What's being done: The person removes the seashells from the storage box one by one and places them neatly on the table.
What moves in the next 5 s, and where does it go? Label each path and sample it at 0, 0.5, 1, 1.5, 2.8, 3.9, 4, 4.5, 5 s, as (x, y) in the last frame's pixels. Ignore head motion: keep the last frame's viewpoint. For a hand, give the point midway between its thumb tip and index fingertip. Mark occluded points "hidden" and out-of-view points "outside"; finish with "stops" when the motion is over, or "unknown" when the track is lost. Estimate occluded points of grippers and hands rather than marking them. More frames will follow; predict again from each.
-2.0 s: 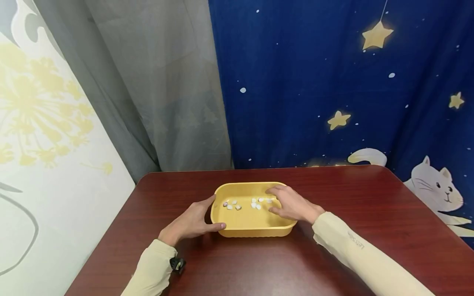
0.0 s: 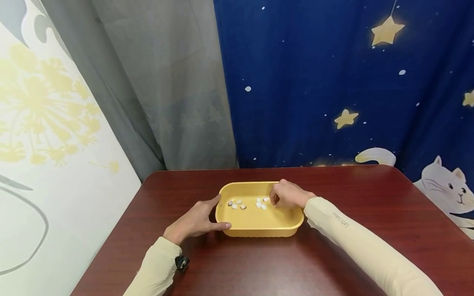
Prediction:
white seashell: hidden hidden (272, 211) (265, 234) (243, 255) stops
right hand: (273, 206) (271, 208) (266, 213) (260, 237) (239, 258) (236, 260) (236, 259) (242, 237) (248, 204)

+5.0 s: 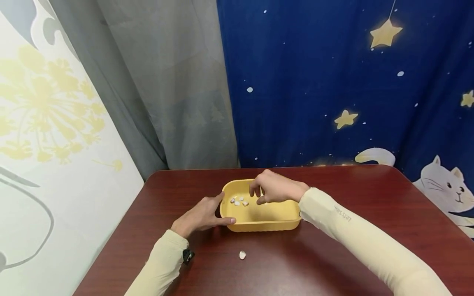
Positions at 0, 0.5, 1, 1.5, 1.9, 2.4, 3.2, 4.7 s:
white seashell: (261, 201) (261, 201) (261, 201) (261, 202) (261, 202) (261, 202) (258, 203) (256, 234)
right hand: (250, 203) (253, 194) (257, 200) (258, 203) (259, 203) (258, 204) (255, 205) (255, 238)

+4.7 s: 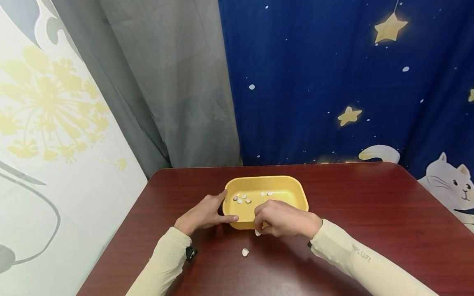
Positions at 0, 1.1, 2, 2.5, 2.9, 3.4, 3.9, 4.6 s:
white seashell: (258, 233) (255, 249) stops
right hand: (257, 236) (254, 249) (254, 253) (250, 254) (249, 251) (258, 240) (266, 205) (252, 192)

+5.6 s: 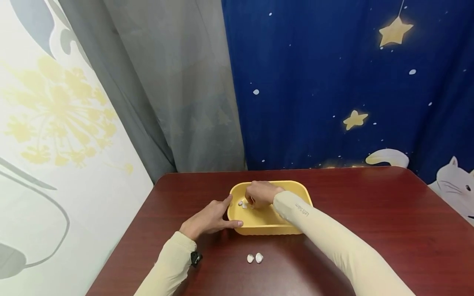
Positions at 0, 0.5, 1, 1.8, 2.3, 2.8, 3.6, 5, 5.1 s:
cream seashell with brown markings: hidden hidden (253, 203) (265, 208) (265, 216) (267, 225) (268, 244) (269, 255) (268, 255)
right hand: (249, 207) (249, 207) (253, 205) (264, 212) (263, 220) (266, 228) (268, 247) (269, 258) (269, 259)

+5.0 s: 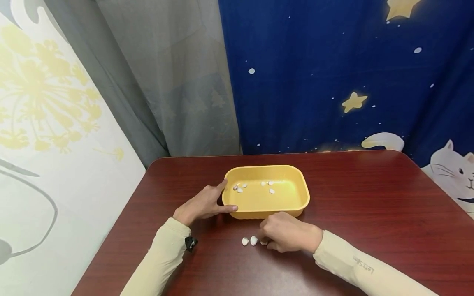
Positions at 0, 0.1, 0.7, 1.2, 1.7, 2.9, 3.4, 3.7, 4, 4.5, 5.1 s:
right hand: (264, 246) (264, 246) (262, 245) (262, 241) (269, 226) (266, 186) (265, 182) (266, 183) (267, 179) stops

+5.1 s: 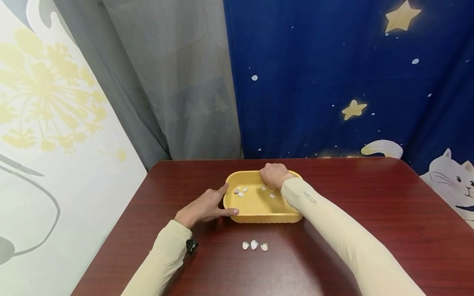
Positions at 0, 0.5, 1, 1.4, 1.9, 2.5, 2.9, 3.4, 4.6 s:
white seashell with a dark tip: hidden hidden hidden hidden hidden hidden (276, 221) (275, 239) (274, 245)
right hand: (265, 183) (264, 183) (265, 183) (266, 189) (268, 197) (272, 212) (272, 221) (274, 237) (272, 242)

